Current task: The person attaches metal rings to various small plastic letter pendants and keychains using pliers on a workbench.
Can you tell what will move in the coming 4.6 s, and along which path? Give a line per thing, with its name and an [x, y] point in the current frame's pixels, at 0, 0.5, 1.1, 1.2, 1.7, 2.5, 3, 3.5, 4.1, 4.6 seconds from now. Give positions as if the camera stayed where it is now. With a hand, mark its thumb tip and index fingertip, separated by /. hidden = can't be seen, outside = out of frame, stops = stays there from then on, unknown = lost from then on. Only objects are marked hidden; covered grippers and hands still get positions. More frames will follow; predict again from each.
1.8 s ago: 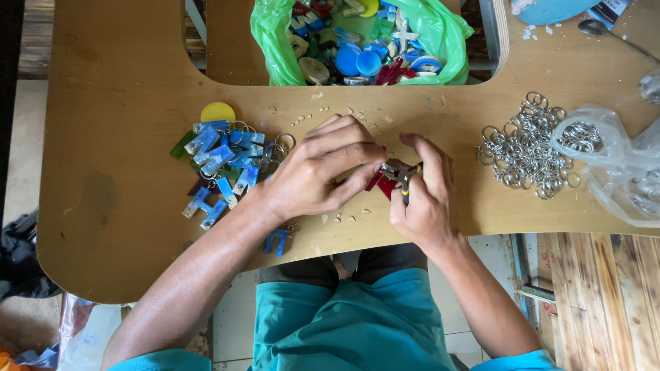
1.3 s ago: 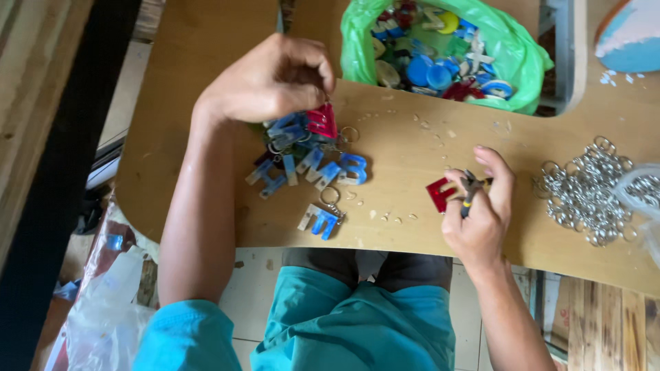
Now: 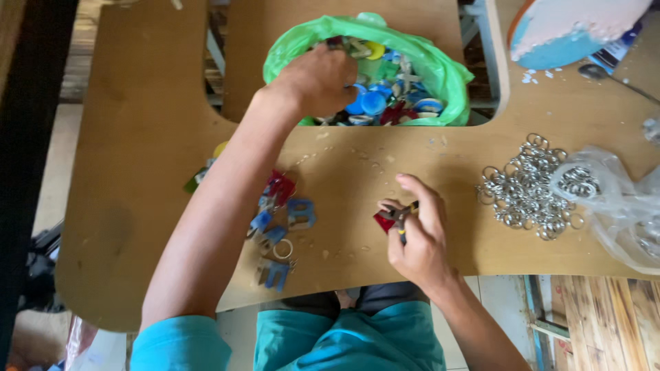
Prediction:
pliers with black and yellow handles: [400, 216] [393, 219] [408, 243] [409, 248] [416, 259] [518, 231] [477, 219] [466, 219] [415, 272] [426, 288]
dark red letter pendant: [397, 113] [402, 114] hidden hidden hidden [473, 151] [410, 179] [398, 183] hidden hidden
metal key ring with chain: hidden hidden hidden hidden hidden [491, 174] [437, 196] [428, 198] hidden hidden
left hand: [344, 88]/[333, 93] [396, 112]/[390, 103] [485, 133]/[469, 138] [489, 158]/[476, 156] [491, 173]/[495, 182] [480, 170]/[482, 166] [433, 189]/[429, 190] [425, 194]/[420, 192] [498, 171]/[502, 164] [545, 190]/[553, 181]
right hand: [402, 213]/[398, 203] [396, 214]/[380, 202] [404, 227]/[381, 215] [409, 233]/[383, 219] [427, 238]/[399, 226] [464, 213]/[479, 195] [421, 212]/[423, 204] [410, 213]/[414, 212] [383, 246]/[377, 235] [404, 259]/[394, 251]

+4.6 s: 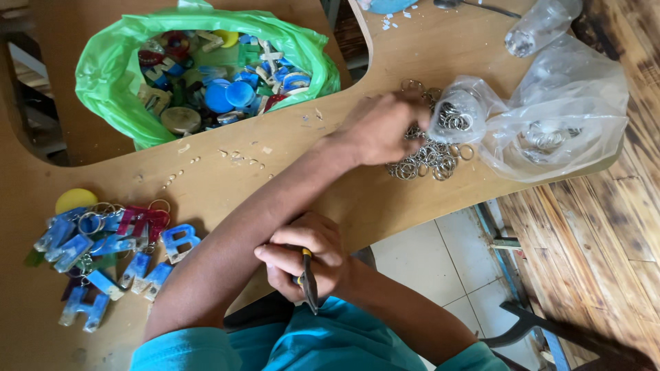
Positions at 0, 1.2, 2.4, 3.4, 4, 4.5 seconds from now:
pliers with black and yellow handles: [307, 278] [313, 264] [310, 273] [312, 264] [373, 200] [367, 198]
dark red letter pendant: hidden [372, 118] hidden [405, 100] [304, 115] [277, 162]
metal key ring with chain: hidden hidden hidden [431, 112] [342, 137] [317, 183]
left hand: [422, 133]/[425, 122] [399, 132]/[411, 132] [422, 136]/[412, 138] [415, 115]/[419, 117] [340, 130]/[335, 135] [302, 173]/[307, 180]
right hand: [277, 257]/[264, 253] [274, 255]/[256, 243] [277, 258]/[262, 246] [277, 252]/[261, 238] [319, 208]/[328, 176] [316, 203]/[325, 181]

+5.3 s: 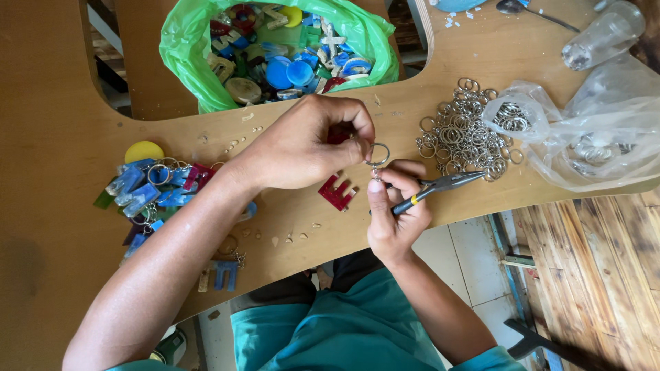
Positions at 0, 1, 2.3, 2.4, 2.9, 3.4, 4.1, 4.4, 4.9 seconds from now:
pliers with black and yellow handles: [429, 188] [386, 172] [391, 225] [397, 230] [405, 226] [396, 224] [439, 181] [401, 175] [403, 174]
dark red letter pendant: [339, 133] [304, 153] hidden hidden hidden [493, 120] [375, 113] [330, 135] [295, 144]
metal key ring with chain: [377, 155] [323, 170] hidden hidden [302, 174] stops
metal key ring with chain: hidden hidden hidden hidden hidden [515, 142] [418, 132] [376, 151] [337, 155]
left hand: [363, 147]/[370, 156] [322, 160]/[309, 167] [487, 145]/[484, 148] [488, 153]/[483, 153] [469, 148]/[473, 150] [505, 134]/[513, 138] [403, 124]/[413, 128] [363, 144]/[370, 146] [326, 153]/[330, 159]
right hand: [377, 185]/[378, 174] [348, 177]/[344, 171] [355, 218]/[344, 209] [366, 220]/[349, 212] [372, 213]/[358, 203] [364, 214]/[351, 202] [398, 178]/[410, 151] [348, 188]/[350, 172] [352, 182]/[352, 175]

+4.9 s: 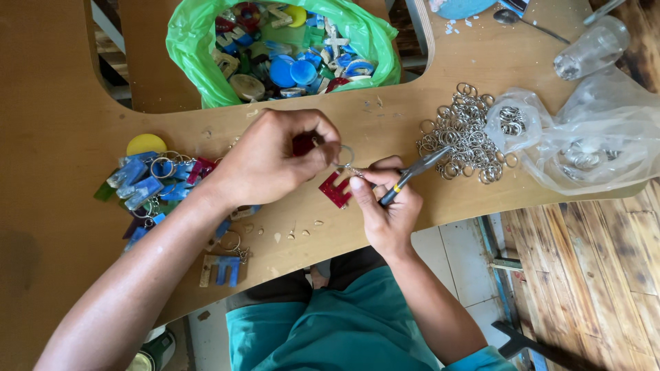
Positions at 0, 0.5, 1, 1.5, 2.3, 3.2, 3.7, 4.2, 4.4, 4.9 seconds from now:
pliers with black and yellow handles: [406, 176] [408, 179] [386, 192] [388, 195] [343, 186] [337, 189] [339, 190] [343, 193] [344, 193] [337, 195]
dark red letter pendant: [303, 143] [287, 156] hidden hidden [288, 162] [283, 164] [281, 165] [274, 149] [282, 151] [299, 154]
metal key ring with chain: [343, 156] [321, 167] [334, 185] [329, 177] [321, 163] [313, 171] [320, 172] [316, 186] [319, 175] [314, 183]
left hand: [334, 153]/[337, 159] [310, 163]/[309, 163] [345, 188]/[342, 180] [335, 184]/[331, 185] [323, 165]/[320, 162] [306, 166]/[300, 170] [298, 191]/[305, 151] [296, 133]/[298, 127] [301, 141]/[295, 118] [308, 172]/[299, 146]
right hand: [356, 182]/[356, 176] [350, 184]/[354, 176] [344, 182]/[345, 181] [345, 187]/[344, 187] [342, 199]/[327, 199] [346, 196]/[336, 208] [351, 201]/[337, 207] [348, 203]/[336, 207] [342, 195]/[336, 210] [340, 196]/[333, 211]

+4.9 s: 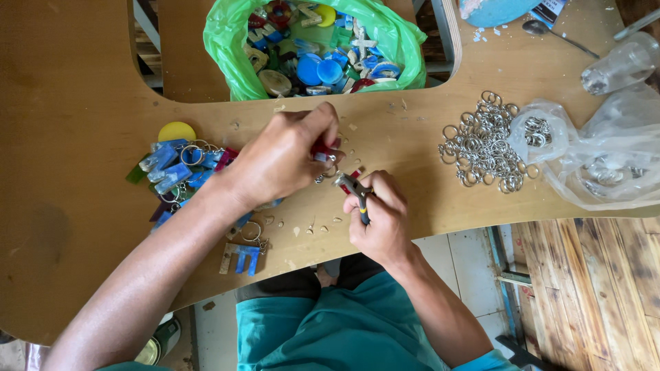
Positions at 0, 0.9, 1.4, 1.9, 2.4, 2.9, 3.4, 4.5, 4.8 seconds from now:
pliers with black and yellow handles: [359, 194] [359, 203] [359, 205] [371, 193] [373, 190] [371, 188] stops
dark red letter pendant: [325, 150] [334, 172] [335, 175] [334, 152] [348, 171] [330, 172] [330, 171] [343, 161] [343, 162]
metal key ring with chain: [336, 180] [328, 192] [332, 191] [358, 177] [365, 162] stops
left hand: [332, 168]/[326, 142] [355, 158]/[342, 161] [355, 158]/[345, 162] [342, 171]/[338, 159] [350, 175]/[342, 165] [354, 167]/[358, 165] [356, 164]/[359, 165] [363, 166]/[363, 163] [362, 165]/[363, 164]
right hand: [361, 195]/[354, 209] [357, 203]/[350, 220] [355, 204]/[350, 222] [365, 201]/[357, 217] [369, 195]/[360, 209] [370, 193]/[360, 205] [369, 188]/[358, 184] [371, 195]/[364, 189] [370, 197]/[360, 190]

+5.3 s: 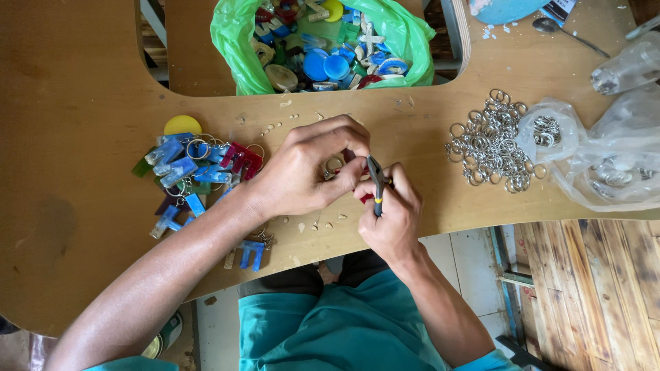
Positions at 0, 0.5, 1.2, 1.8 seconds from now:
dark red letter pendant: [350, 156] [348, 155] [277, 166] [228, 174]
metal key ring with chain: [367, 159] [368, 162] [352, 162] [237, 163]
left hand: [370, 159]/[369, 158] [368, 158]/[370, 157] [346, 155]/[342, 153] [229, 160]/[224, 160]
right hand: [379, 194]/[360, 196] [375, 189]/[362, 181] [367, 193]/[350, 179] [368, 196]/[342, 177]

